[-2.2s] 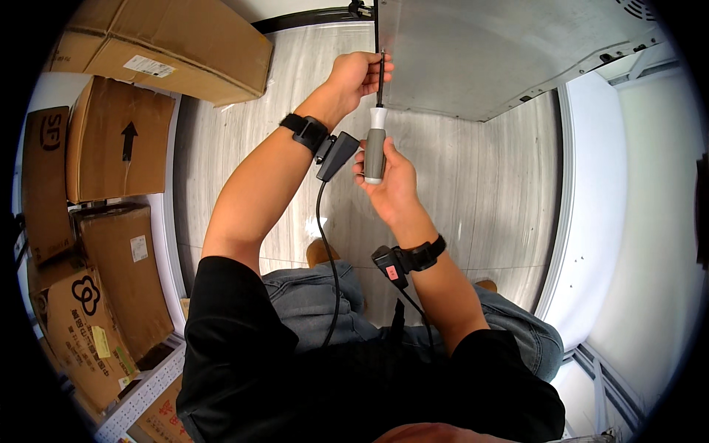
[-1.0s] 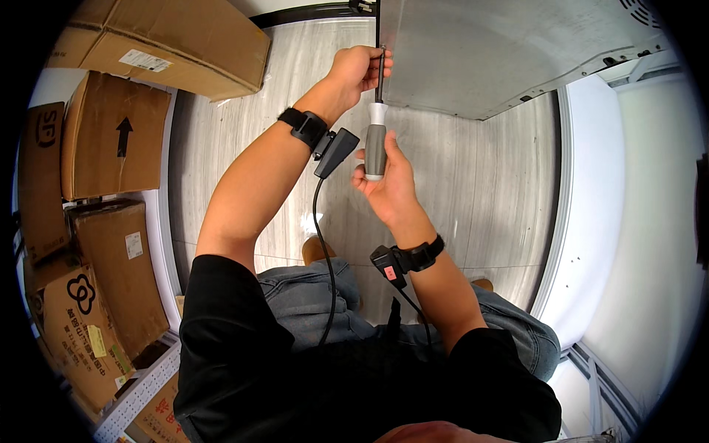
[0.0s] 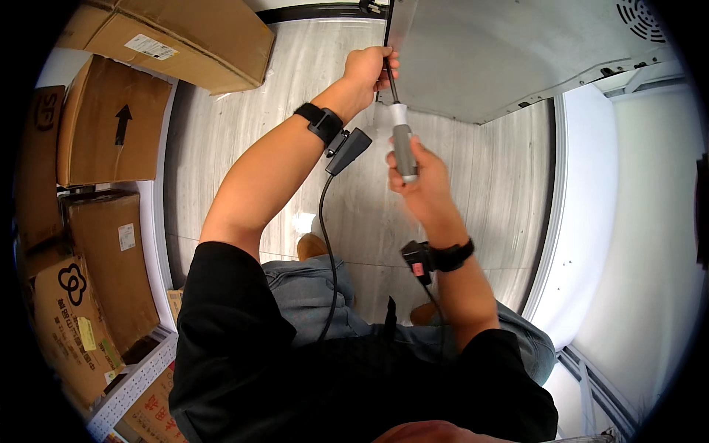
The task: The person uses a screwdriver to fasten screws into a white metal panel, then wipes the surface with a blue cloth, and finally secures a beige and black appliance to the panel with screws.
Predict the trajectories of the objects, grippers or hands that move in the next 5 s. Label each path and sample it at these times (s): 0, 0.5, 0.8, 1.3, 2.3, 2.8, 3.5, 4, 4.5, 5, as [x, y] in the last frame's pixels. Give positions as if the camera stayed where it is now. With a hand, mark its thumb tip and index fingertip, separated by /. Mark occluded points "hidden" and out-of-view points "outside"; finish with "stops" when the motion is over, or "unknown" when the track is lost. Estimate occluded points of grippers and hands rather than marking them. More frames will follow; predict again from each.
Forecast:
gray-handled screwdriver: [400, 126] [604, 193] [585, 226] [525, 275] [521, 201] [483, 163] [396, 139] [369, 140] stops
small black screw: [565, 260] [565, 260] [565, 260] [565, 260] [538, 175] [454, 157] [371, 103] [387, 91] stops
left hand: [386, 50]/[397, 56] [476, 105]/[481, 109] [513, 163]/[512, 163] [528, 226]/[531, 220] [489, 145]/[493, 144] [419, 121]/[423, 120] [358, 87]/[365, 87] [370, 83]/[378, 84] stops
right hand: [414, 135]/[397, 145] [616, 205]/[607, 215] [591, 235]/[582, 242] [528, 284]/[520, 278] [530, 211]/[524, 197] [496, 164]/[487, 154] [400, 150]/[401, 144] [370, 150]/[366, 144] [370, 147]/[365, 141] [368, 143]/[362, 146]

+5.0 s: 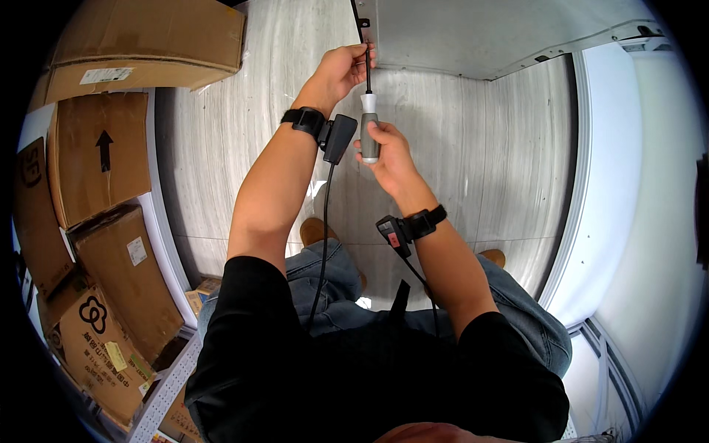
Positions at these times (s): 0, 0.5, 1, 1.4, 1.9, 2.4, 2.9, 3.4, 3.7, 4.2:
gray-handled screwdriver: [369, 113] [368, 113] [368, 113] [368, 111] [371, 110] [368, 109] [370, 109] [435, 120] [603, 166] [581, 267]
left hand: [363, 46]/[373, 47] [363, 51]/[373, 48] [362, 51]/[371, 48] [360, 51]/[371, 48] [361, 51]/[370, 48] [363, 48]/[372, 48] [363, 42]/[376, 43] [381, 61]/[393, 61] [472, 82]/[474, 81] [562, 214]/[565, 207]
right hand: [371, 120]/[366, 126] [376, 117]/[365, 127] [377, 118]/[364, 128] [376, 117]/[364, 129] [381, 117]/[366, 128] [378, 115]/[361, 124] [384, 115]/[360, 125] [447, 117]/[435, 136] [607, 163]/[607, 186] [583, 273]/[574, 273]

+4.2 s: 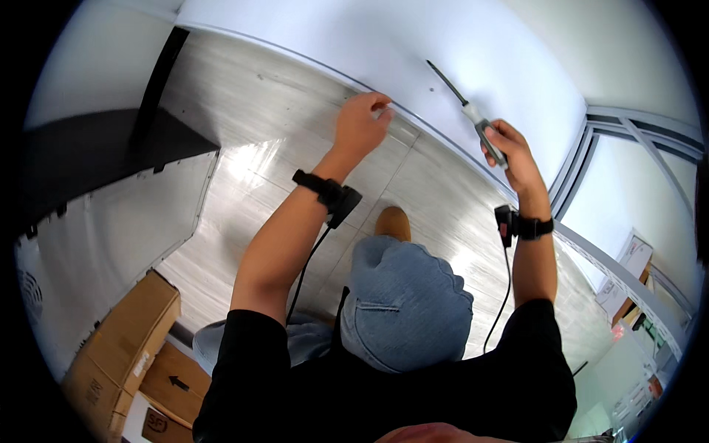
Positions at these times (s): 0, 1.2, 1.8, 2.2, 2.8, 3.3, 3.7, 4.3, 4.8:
gray-handled screwdriver: [479, 122] [262, 202] [243, 283] [276, 270] [266, 271] stops
small black screw: hidden [182, 272] [206, 319] [210, 282] [199, 284] [200, 282] [199, 282] hidden hidden
left hand: [387, 112]/[384, 100] [215, 202]/[219, 199] [223, 248]/[225, 247] [230, 234]/[235, 228] [222, 232]/[225, 227] [220, 232]/[225, 225] [224, 237]/[226, 226] stops
right hand: [485, 128]/[481, 136] [263, 200]/[280, 200] [243, 292]/[257, 275] [276, 276]/[285, 270] [268, 276]/[274, 274] [266, 277]/[274, 274] [271, 270]/[277, 272] stops

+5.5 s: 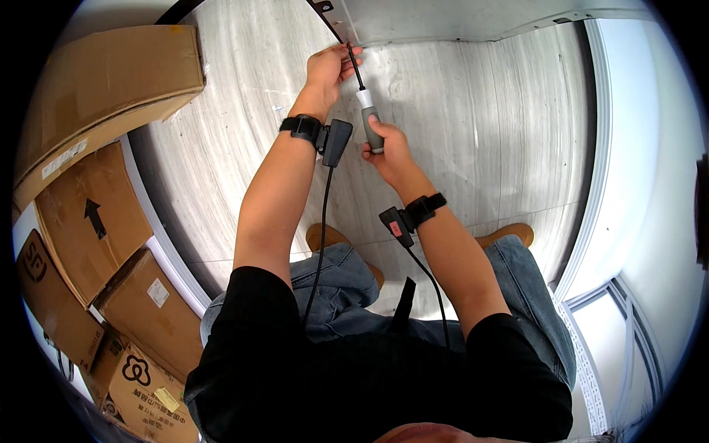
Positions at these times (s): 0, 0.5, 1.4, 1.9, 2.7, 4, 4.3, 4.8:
gray-handled screwdriver: [368, 107] [366, 107] [552, 146] [627, 230] [586, 237] [519, 114] [485, 94] [470, 85]
small black screw: hidden hidden hidden [620, 215] [623, 211] [505, 74] [489, 37] [489, 25]
left hand: [342, 49]/[352, 45] [344, 47]/[353, 45] [411, 62]/[408, 68] [578, 155]/[576, 147] [594, 192]/[595, 190] [454, 68]/[459, 73] [446, 35]/[452, 40] [447, 27]/[454, 27]
right hand: [379, 110]/[369, 127] [382, 115]/[362, 130] [564, 147]/[556, 164] [630, 242]/[621, 234] [587, 246]/[579, 238] [527, 127]/[526, 112] [492, 106]/[487, 101] [476, 95]/[469, 92]

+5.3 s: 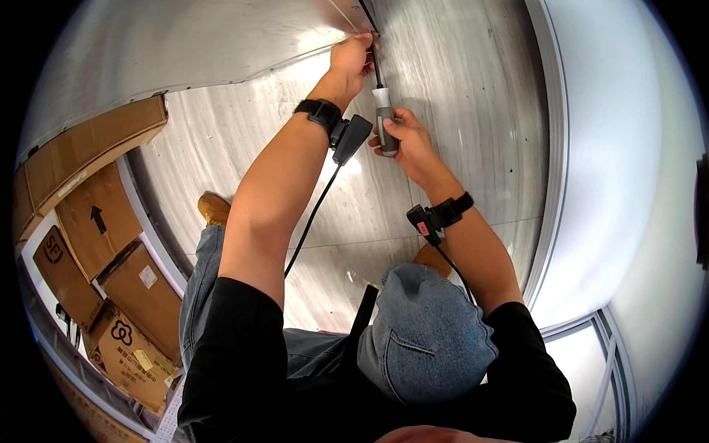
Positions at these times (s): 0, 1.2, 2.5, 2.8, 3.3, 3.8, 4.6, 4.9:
gray-handled screwdriver: [383, 106] [386, 105] [384, 102] [390, 103] [418, 114] [328, 125] outside hidden
left hand: [367, 37]/[377, 36] [367, 43]/[372, 37] [368, 34]/[377, 35] [368, 35]/[374, 35] [359, 55]/[368, 54] [288, 103]/[299, 91] [119, 424]/[171, 406] unknown
right hand: [385, 120]/[383, 114] [391, 111]/[383, 118] [396, 111]/[378, 120] [403, 111]/[384, 123] [435, 120]/[418, 133] [351, 116]/[360, 136] outside unknown

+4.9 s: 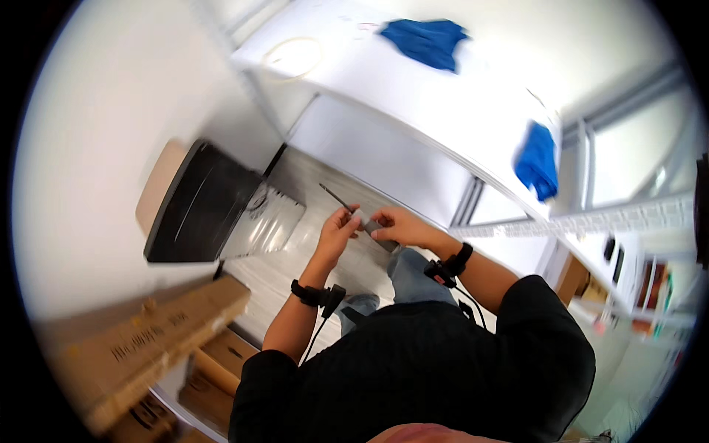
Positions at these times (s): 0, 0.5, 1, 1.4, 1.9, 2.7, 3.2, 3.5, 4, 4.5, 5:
gray-handled screwdriver: [367, 223] [491, 159] [500, 137] [498, 136] [493, 131] stops
bright blue folded cloth: [537, 161] [537, 161] [537, 161] [529, 150] [549, 149] [288, 195] [156, 191] [169, 194] [139, 257] [174, 181] [134, 243]
left hand: [357, 217]/[358, 205] [482, 170]/[481, 152] [484, 166]/[490, 134] [486, 168]/[489, 137] [479, 148]/[477, 132] [314, 205]/[309, 187] [151, 269]/[130, 266] [159, 255]/[147, 251] [160, 264]/[138, 253] [160, 260]/[147, 251] [161, 258]/[149, 254]
right hand: [374, 235]/[371, 223] [483, 168]/[486, 155] [491, 160]/[498, 143] [524, 154]/[548, 140] [546, 164]/[572, 146] [309, 245]/[293, 172] [176, 193]/[147, 170] [184, 195]/[158, 178] [156, 270]/[137, 269] [192, 176]/[168, 168] [146, 235]/[123, 225]

